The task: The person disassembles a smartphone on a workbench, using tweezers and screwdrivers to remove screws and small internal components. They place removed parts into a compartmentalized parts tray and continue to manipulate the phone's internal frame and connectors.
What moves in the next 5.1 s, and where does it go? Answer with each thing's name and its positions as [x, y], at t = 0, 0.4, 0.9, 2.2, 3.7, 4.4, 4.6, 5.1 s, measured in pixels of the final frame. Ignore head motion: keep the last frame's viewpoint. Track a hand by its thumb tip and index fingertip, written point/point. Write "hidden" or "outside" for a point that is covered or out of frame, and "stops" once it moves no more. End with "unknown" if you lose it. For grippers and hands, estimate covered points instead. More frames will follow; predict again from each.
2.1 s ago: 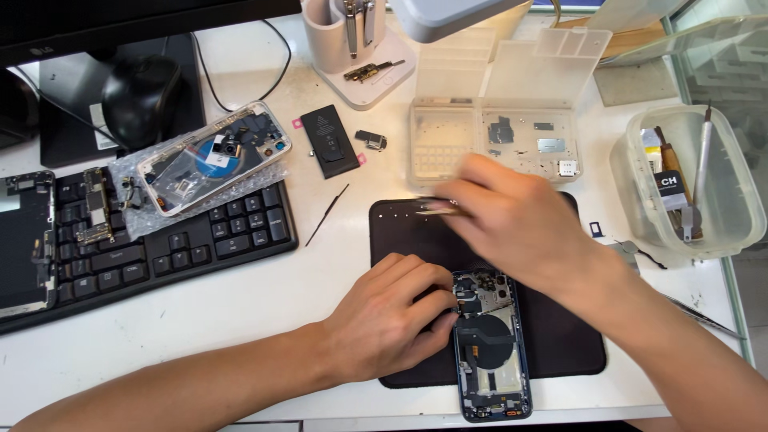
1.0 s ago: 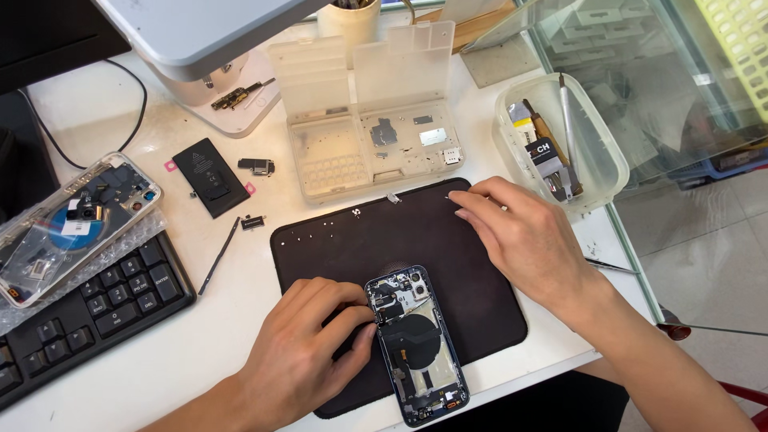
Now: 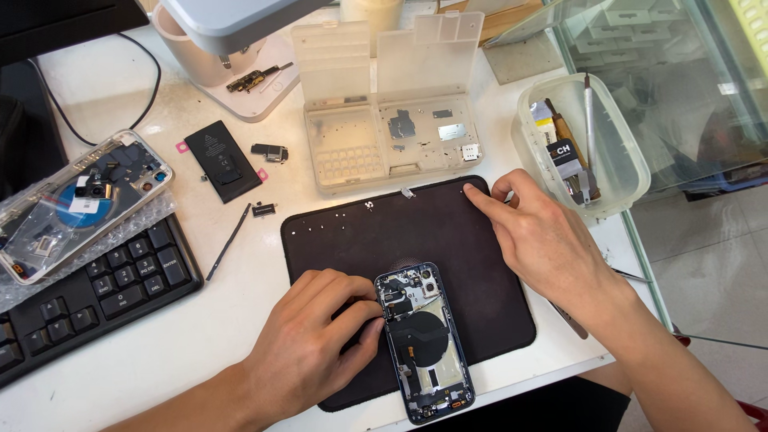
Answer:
brass screwdriver with red cap: hidden [496, 213] [458, 243] hidden [492, 253] [509, 210] stops
right hand: [496, 221]/[471, 194] [497, 230]/[489, 197] [442, 259]/[452, 199] [431, 281]/[421, 275] [482, 262]/[483, 233] [494, 230]/[470, 190] [494, 230]/[469, 192] [505, 231]/[470, 192]

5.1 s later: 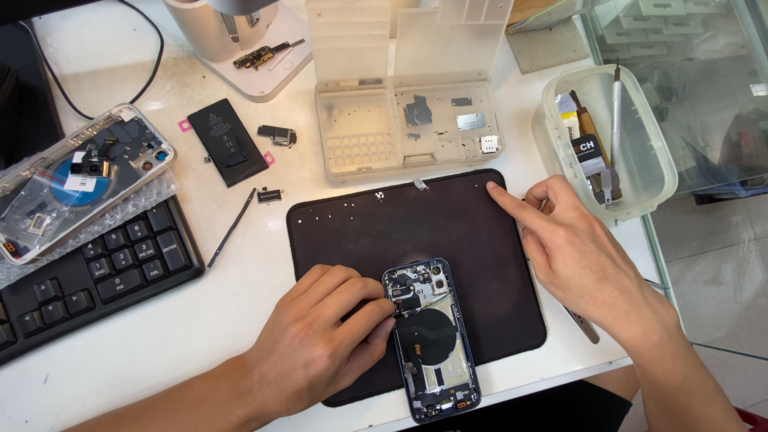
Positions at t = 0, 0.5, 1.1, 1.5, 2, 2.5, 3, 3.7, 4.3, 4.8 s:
brass screwdriver with red cap: [535, 217] [538, 222] [522, 301] [553, 314] [546, 313] [543, 310] [543, 311] [542, 312] [545, 314] [498, 351]
left hand: [389, 328]/[389, 312] [387, 328]/[386, 312] [388, 317]/[412, 281] [394, 306]/[411, 284] [394, 300]/[405, 283] [394, 304]/[411, 283] [395, 306]/[410, 287] [401, 305]/[409, 286] [386, 368]/[428, 266] [395, 370]/[430, 246]
right hand: [525, 233]/[490, 189] [536, 236]/[524, 199] [498, 291]/[500, 265] [529, 300]/[533, 278] [524, 302]/[527, 279] [521, 302]/[523, 279] [522, 304]/[526, 280] [523, 304]/[526, 281] [525, 303]/[528, 281] [470, 338]/[470, 310]

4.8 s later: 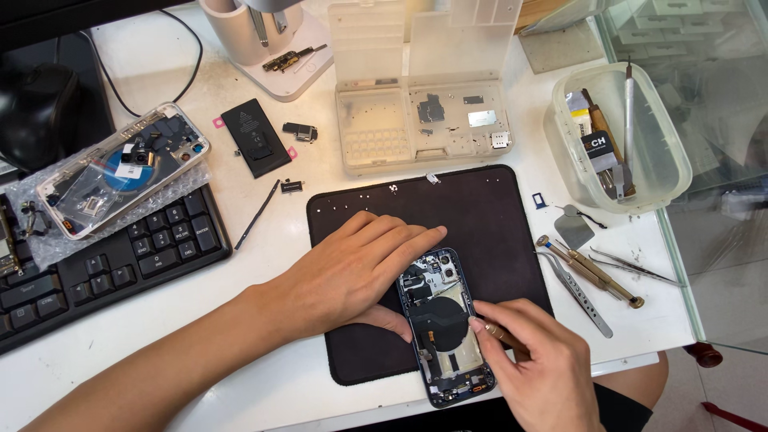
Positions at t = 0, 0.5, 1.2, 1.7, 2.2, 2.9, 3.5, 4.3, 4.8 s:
brass screwdriver with red cap: [506, 338] [502, 323] [499, 324] [501, 327] [547, 282] [555, 278] [538, 276] stops
curved metal tweezers: [577, 294] [577, 294] [577, 294] [577, 294] [577, 294] [577, 294] [474, 291] [456, 286] [456, 295]
left hand: [404, 349]/[440, 231] [421, 362]/[437, 226] [407, 360]/[443, 231] [409, 360]/[446, 231] [415, 354]/[449, 232] stops
right hand: [480, 326]/[480, 299] [482, 316]/[478, 297] [488, 325]/[480, 295] [487, 329]/[483, 300] [539, 296]/[549, 269] [572, 284]/[579, 270] [488, 320]/[485, 301] [463, 306]/[456, 283] [455, 305]/[456, 283]

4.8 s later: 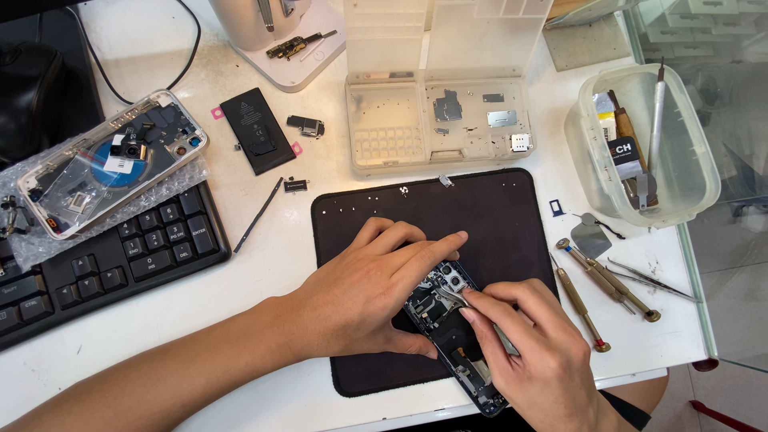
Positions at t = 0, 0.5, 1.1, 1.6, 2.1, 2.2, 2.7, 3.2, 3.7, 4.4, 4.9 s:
opened blue smartphone frame: [462, 337] [462, 336] [462, 335] [461, 335] [461, 336] [462, 336] [463, 336] [471, 334] [480, 329] [491, 331] [483, 331]
curved metal tweezers: [487, 319] [483, 317] [487, 321] [485, 323] [483, 323] [484, 322] [490, 326] [530, 315] [550, 303] [553, 280] [530, 314]
left hand: [428, 370]/[461, 238] [428, 370]/[461, 238] [430, 372]/[460, 239] [430, 370]/[460, 239] [430, 371]/[460, 240] [429, 371]/[460, 240] [430, 371]/[460, 240] [434, 375]/[459, 240] [458, 379]/[446, 241] [473, 389]/[441, 245] [457, 389]/[447, 245]
right hand: [468, 316]/[471, 294] [466, 318]/[475, 297] [472, 324]/[479, 303] [471, 324]/[480, 301] [470, 322]/[478, 301] [471, 322]/[479, 301] [479, 328]/[484, 305] [515, 308]/[524, 288] [537, 299]/[546, 282] [553, 287]/[557, 268] [518, 319]/[526, 295]

